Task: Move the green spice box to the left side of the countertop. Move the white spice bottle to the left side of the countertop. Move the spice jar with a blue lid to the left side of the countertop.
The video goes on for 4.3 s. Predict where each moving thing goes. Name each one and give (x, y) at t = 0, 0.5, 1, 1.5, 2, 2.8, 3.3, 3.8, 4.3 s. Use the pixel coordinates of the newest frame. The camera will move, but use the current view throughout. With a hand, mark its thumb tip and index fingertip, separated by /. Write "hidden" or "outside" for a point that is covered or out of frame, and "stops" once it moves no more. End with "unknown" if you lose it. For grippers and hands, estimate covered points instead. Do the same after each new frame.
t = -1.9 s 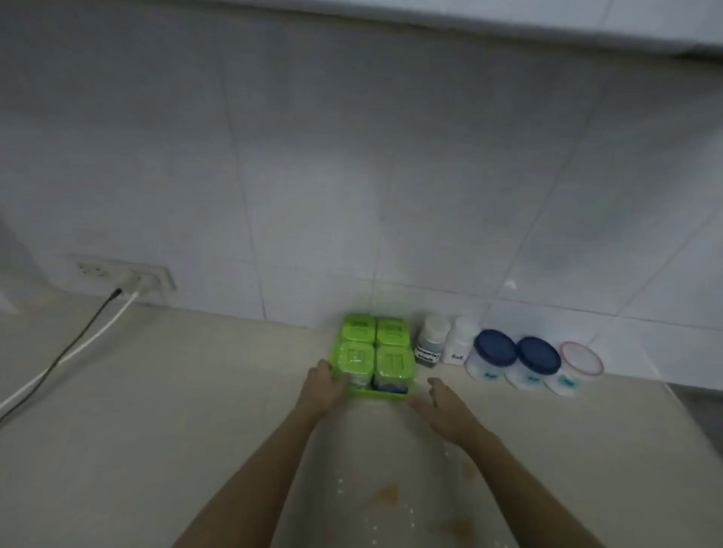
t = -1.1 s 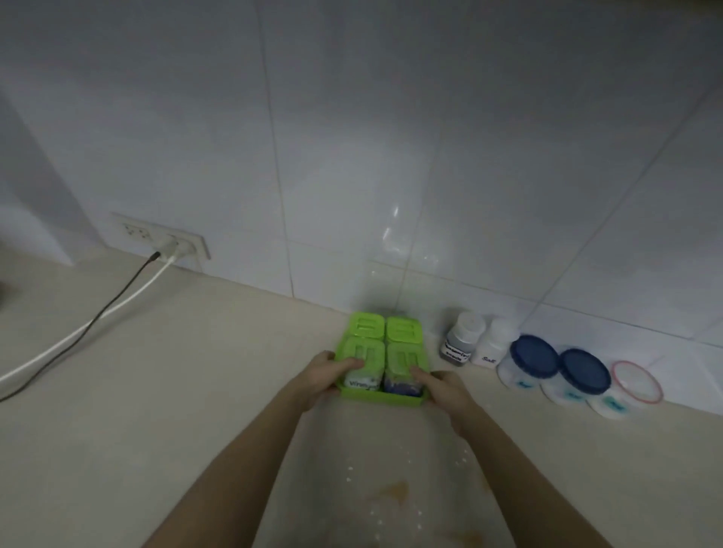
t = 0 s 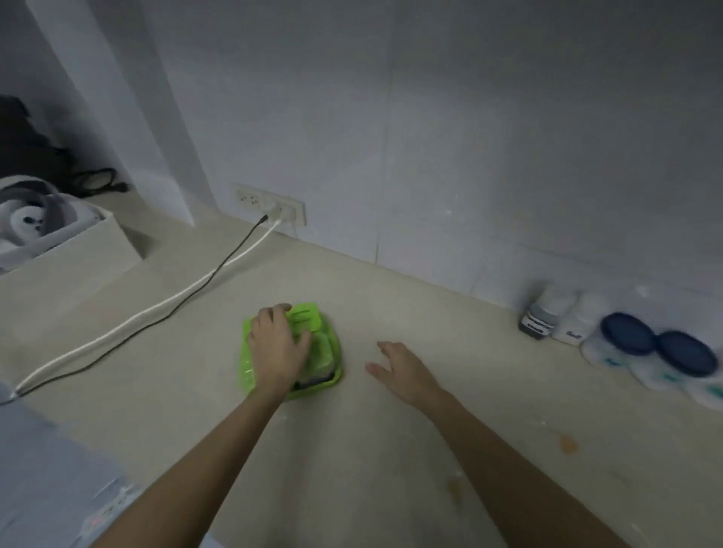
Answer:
white-capped bottle of dark spice: (546, 313) (546, 313) (564, 323) (521, 337) (373, 317) (356, 308) (353, 301) stops
white salt bottle: (581, 320) (581, 320) (597, 326) (579, 347) (420, 319) (387, 299) stops
spice jar with blue lid: (619, 341) (619, 341) (619, 341) (619, 341) (619, 341) (619, 341) (619, 341) (632, 349) (619, 352)
spice jar with blue lid: (676, 360) (676, 360) (676, 360) (676, 360) (676, 360) (676, 360) (676, 360) (684, 368) (660, 372)
left hand: (305, 334)/(288, 313) (563, 327)/(564, 302) (563, 339)/(573, 306) (532, 336)/(527, 307) (382, 313)/(379, 282) (377, 286)/(363, 264) (538, 320)/(529, 307) (666, 378)/(657, 336) (660, 373)/(649, 327)
right hand: (368, 366)/(381, 348) (643, 366)/(651, 342) (624, 318)/(614, 286) (592, 335)/(589, 312) (434, 317)/(434, 290) (410, 301)/(414, 287) (627, 369)/(634, 348) (716, 387)/outside (688, 385)/(695, 348)

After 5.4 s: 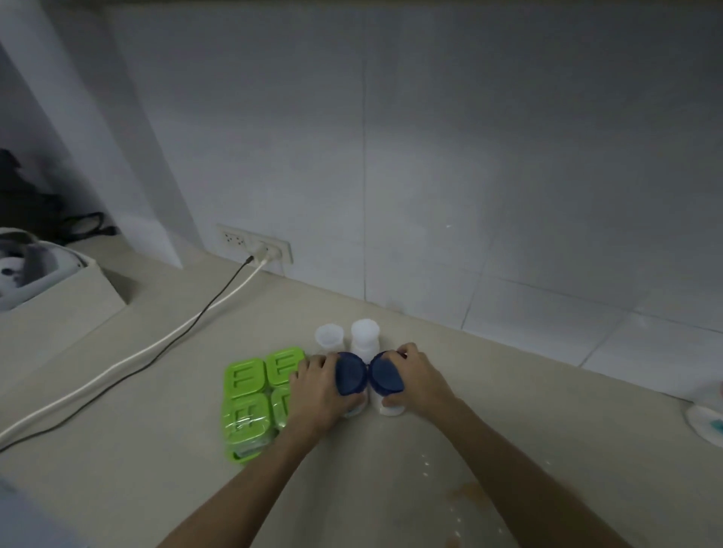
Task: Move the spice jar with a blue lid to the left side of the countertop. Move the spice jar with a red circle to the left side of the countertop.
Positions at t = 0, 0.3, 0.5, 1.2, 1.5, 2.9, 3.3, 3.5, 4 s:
clear spice jar with red rim: (708, 420) (708, 420) (708, 420) (708, 420) (708, 420) (508, 424) (377, 423) (354, 426) (349, 429)
left hand: (363, 395)/(340, 359) (358, 391)/(338, 361) (362, 397)/(342, 370) (464, 446)/(463, 439) (615, 502)/(590, 472) (472, 486)/(446, 445) (333, 531)/(321, 506) (316, 536)/(309, 505) outside
right hand: (384, 401)/(386, 357) (377, 391)/(380, 350) (382, 392)/(382, 351) (521, 460)/(533, 427) (697, 506)/(705, 482) (517, 464)/(527, 409) (368, 465)/(383, 411) (337, 469)/(358, 415) outside

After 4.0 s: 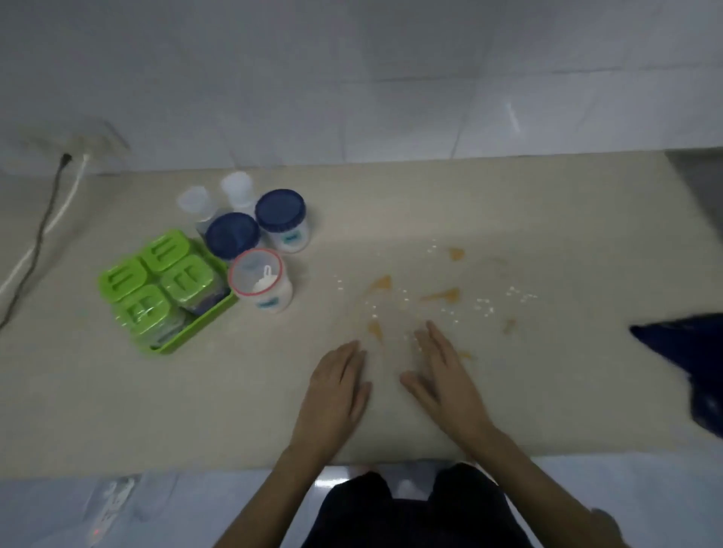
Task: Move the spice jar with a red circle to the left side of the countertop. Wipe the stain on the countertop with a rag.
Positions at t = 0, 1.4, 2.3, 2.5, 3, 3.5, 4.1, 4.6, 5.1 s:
dark blue rag: (691, 359) (562, 364) (409, 374) (383, 343) (377, 310) (362, 317) (478, 300) (556, 325) (446, 318)
left hand: (368, 383)/(362, 353) (569, 378)/(543, 346) (338, 348)/(323, 328) (311, 344)/(296, 326) (310, 342)/(292, 321) (310, 340)/(290, 318) (376, 344)/(360, 318) (412, 347)/(382, 314) (398, 341)/(376, 310)
right hand: (404, 372)/(417, 328) (596, 368)/(582, 337) (392, 388)/(379, 357) (369, 350)/(353, 326) (359, 317)/(338, 297) (341, 326)/(324, 305) (458, 295)/(457, 277) (554, 322)/(550, 296) (453, 322)/(435, 295)

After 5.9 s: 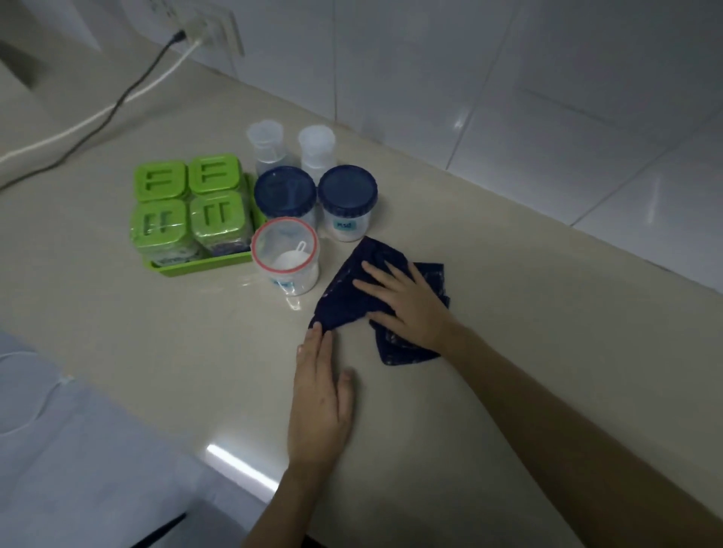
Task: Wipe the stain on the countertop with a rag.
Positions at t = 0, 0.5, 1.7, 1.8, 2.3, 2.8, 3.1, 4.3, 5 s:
dark blue rag: (382, 301) (464, 366) (591, 442) (527, 405) (540, 345) (461, 407) (460, 454) outside outside
left hand: (347, 367)/(330, 328) (373, 381)/(360, 339) (423, 437)/(409, 375) (424, 439)/(410, 376) (422, 435)/(410, 373) (423, 437)/(412, 375) (420, 438)/(409, 376) outside/(589, 526) (344, 431)/(327, 391)
right hand: (369, 310)/(358, 278) (452, 379)/(460, 342) (597, 461)/(607, 427) (528, 426)/(537, 390) (544, 355)/(552, 326) (476, 443)/(486, 404) (477, 506)/(492, 464) outside (452, 500)/(459, 444)

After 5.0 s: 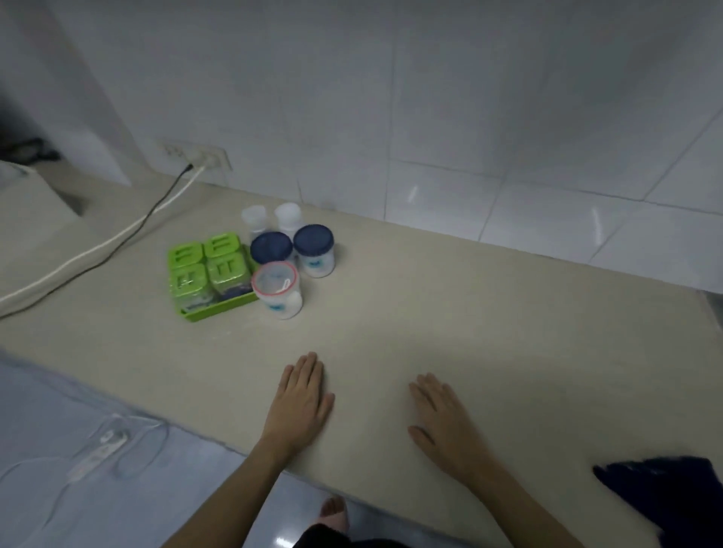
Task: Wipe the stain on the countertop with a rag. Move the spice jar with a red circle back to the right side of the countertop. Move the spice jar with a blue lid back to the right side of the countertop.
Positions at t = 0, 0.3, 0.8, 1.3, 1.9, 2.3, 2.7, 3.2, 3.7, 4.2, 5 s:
spice jar with blue lid: (272, 251) (272, 251) (272, 251) (272, 251) (272, 251) (272, 251) (272, 251) (272, 251) (272, 256) (275, 257) (439, 268)
spice jar with blue lid: (315, 250) (315, 250) (315, 250) (315, 250) (315, 250) (315, 250) (315, 250) (315, 250) (312, 247) (313, 250) (496, 272)
clear spice jar with red rim: (278, 289) (278, 289) (276, 284) (358, 303) (558, 328) (559, 262) (554, 252) (559, 256) stops
left hand: (329, 397)/(315, 378) (276, 368)/(268, 353) (269, 366)/(266, 346) (287, 360)/(288, 342) (457, 340)/(454, 328) (462, 340)/(458, 326) (462, 343)/(457, 328) (422, 333)/(419, 316) (267, 265)/(246, 251) (274, 261)/(257, 242) (453, 275)/(433, 247)
right hand: (415, 429)/(416, 393) (345, 398)/(349, 360) (257, 304)/(267, 264) (340, 317)/(354, 281) (544, 335)/(566, 303) (547, 269)/(566, 244) (540, 258)/(559, 234) (449, 319)/(450, 297) (313, 262)/(314, 226) (300, 258)/(310, 233) (485, 270)/(510, 252)

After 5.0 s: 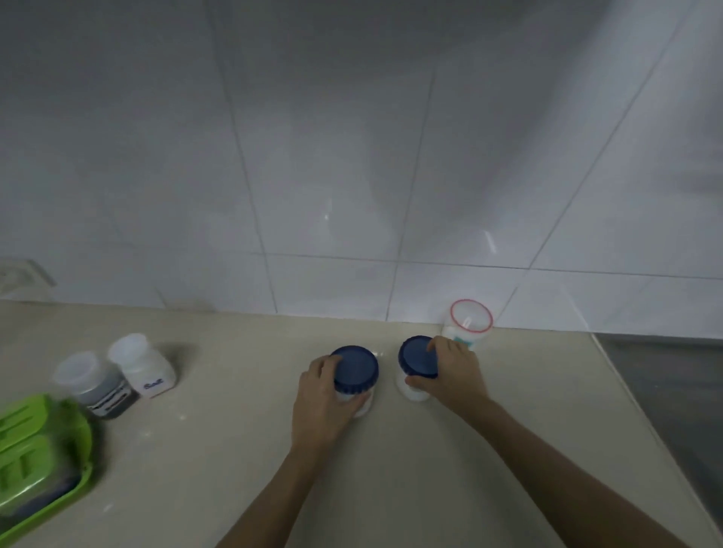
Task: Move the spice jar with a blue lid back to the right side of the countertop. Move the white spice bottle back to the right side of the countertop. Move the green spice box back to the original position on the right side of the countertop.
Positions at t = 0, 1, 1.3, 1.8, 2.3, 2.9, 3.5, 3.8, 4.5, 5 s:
green spice box: (37, 466) (37, 466) (37, 466) (37, 466) (37, 466) (37, 466) (37, 466) (37, 466) (60, 452) (81, 449)
white-capped bottle of dark spice: (95, 385) (95, 385) (95, 385) (95, 385) (113, 379) (284, 331) (329, 310) stops
white salt bottle: (143, 365) (143, 365) (143, 365) (143, 365) (143, 368) (326, 316) (356, 311) stops
spice jar with blue lid: (355, 380) (387, 323) (396, 322) stops
spice jar with blue lid: (419, 367) (430, 323) (439, 322) (439, 322) (439, 322) (439, 322) (439, 322) (439, 322) hidden hidden
left hand: (371, 398)/(343, 361) (395, 347)/(378, 308) (333, 369)/(332, 358) (94, 377)/(94, 358) (102, 379)/(100, 346) (277, 332)/(284, 306) (321, 306)/(328, 280) (288, 309)/(290, 285) outside outside
right hand: (407, 379)/(429, 350) (439, 358)/(448, 321) (419, 371)/(421, 353) (192, 380)/(186, 355) (133, 368)/(115, 342) (319, 316)/(321, 287) (356, 308)/(362, 285) (363, 305)/(361, 295) (36, 493)/(89, 459) (47, 465)/(89, 472)

